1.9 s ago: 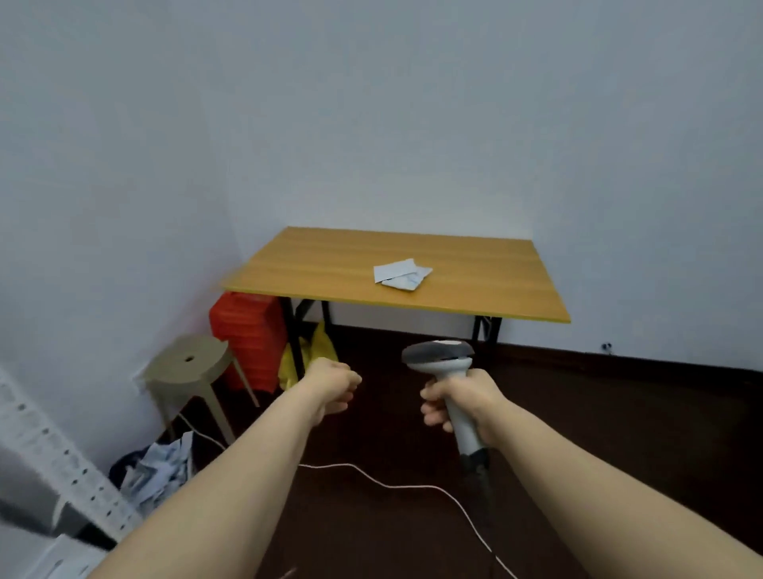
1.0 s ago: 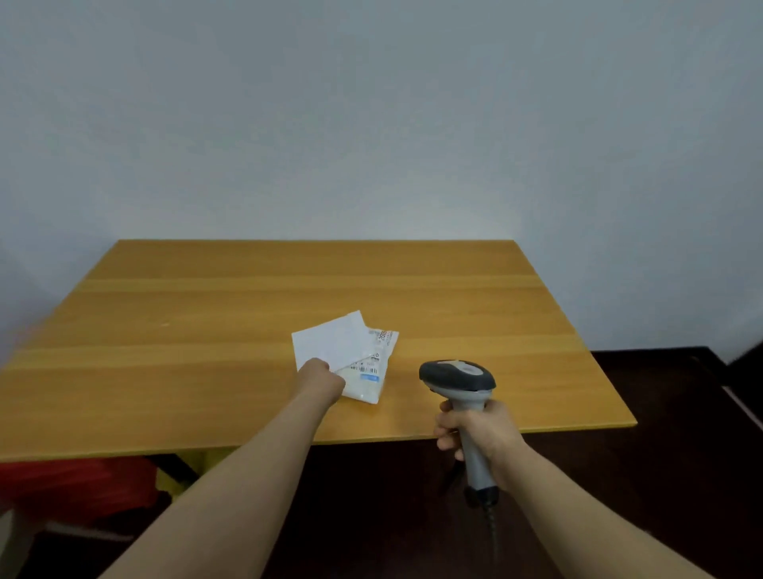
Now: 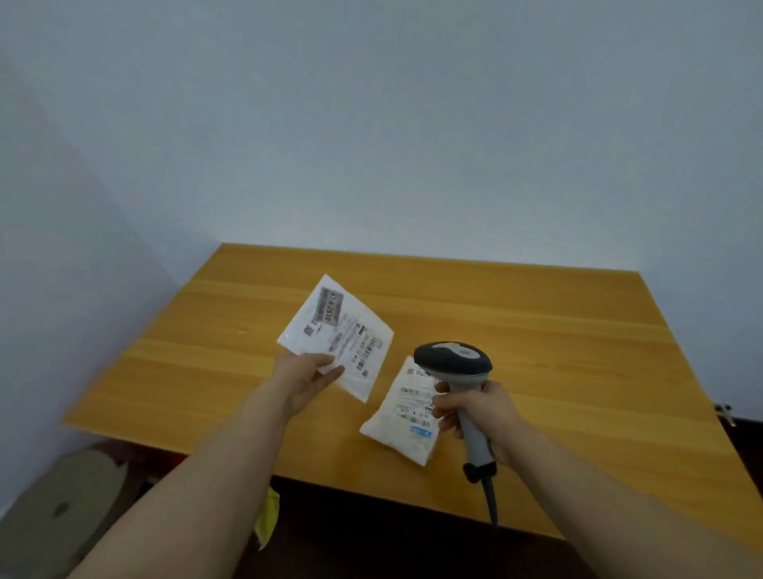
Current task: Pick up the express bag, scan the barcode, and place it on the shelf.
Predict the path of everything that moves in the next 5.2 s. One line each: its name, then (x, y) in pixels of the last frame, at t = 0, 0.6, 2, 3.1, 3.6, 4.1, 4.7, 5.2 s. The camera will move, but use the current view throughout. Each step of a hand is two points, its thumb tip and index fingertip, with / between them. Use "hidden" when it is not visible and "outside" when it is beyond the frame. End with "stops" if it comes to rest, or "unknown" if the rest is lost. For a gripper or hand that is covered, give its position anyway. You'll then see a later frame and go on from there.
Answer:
gray and black barcode scanner: (463, 394) (387, 406) (354, 420) outside hidden hidden hidden hidden
flat white express bag with gray sticker: (337, 335) (281, 337) (238, 349) outside hidden hidden hidden hidden
left hand: (333, 360)/(329, 348) (259, 360)/(256, 347) (218, 372)/(211, 364) outside unknown
right hand: (433, 403)/(438, 398) (356, 422)/(364, 424) (340, 449)/(347, 451) outside unknown

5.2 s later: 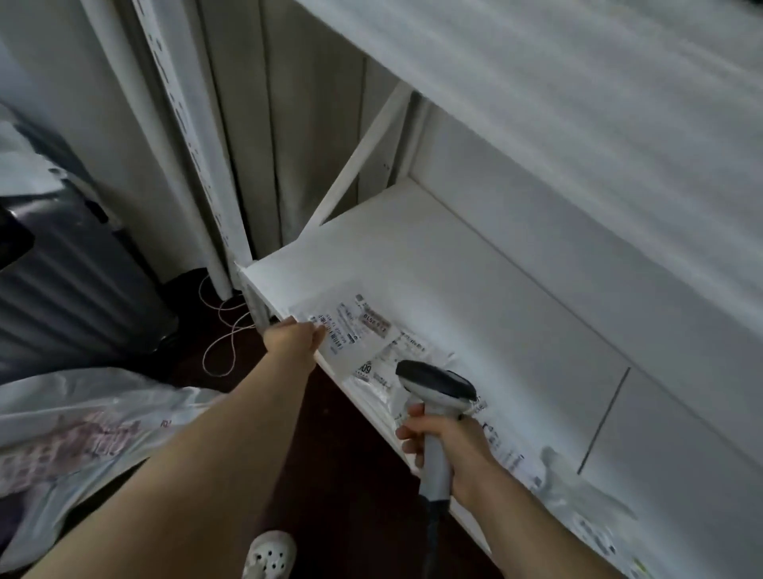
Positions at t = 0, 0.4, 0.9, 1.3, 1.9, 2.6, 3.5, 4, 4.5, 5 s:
gray and black barcode scanner: (438, 418) (427, 404) outside hidden hidden hidden hidden hidden hidden hidden
flat white express bag with gray sticker: (359, 380) (359, 352) (358, 326) stops
right hand: (401, 429)/(403, 418) (393, 413)/(397, 404) outside unknown

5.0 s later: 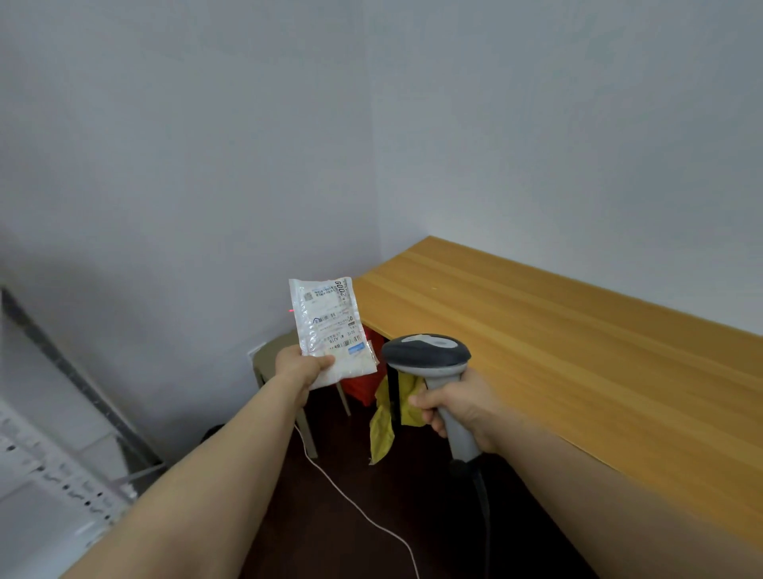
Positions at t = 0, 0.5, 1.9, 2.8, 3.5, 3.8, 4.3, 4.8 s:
gray and black barcode scanner: (441, 386) (430, 374) (382, 388) hidden hidden hidden hidden hidden
white express bag with blue mark: (331, 330) (325, 330) (289, 395) hidden hidden hidden hidden hidden
left hand: (333, 364)/(323, 351) (326, 366)/(318, 354) (281, 429)/(271, 410) unknown
right hand: (407, 405)/(419, 407) (396, 393)/(409, 393) (353, 418)/(359, 396) unknown

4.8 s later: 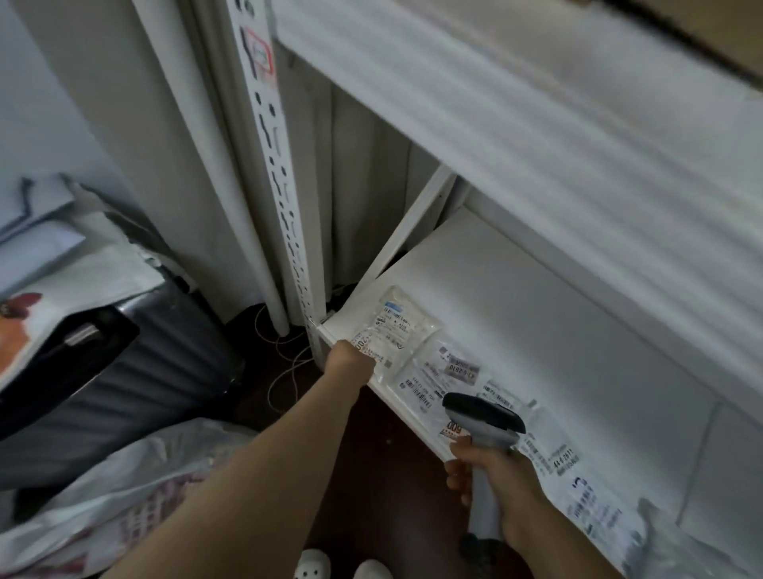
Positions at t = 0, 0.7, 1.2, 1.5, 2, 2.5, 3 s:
white express bag with blue mark: (392, 332) (547, 549) hidden hidden hidden hidden hidden
left hand: (358, 353)/(348, 347) outside unknown

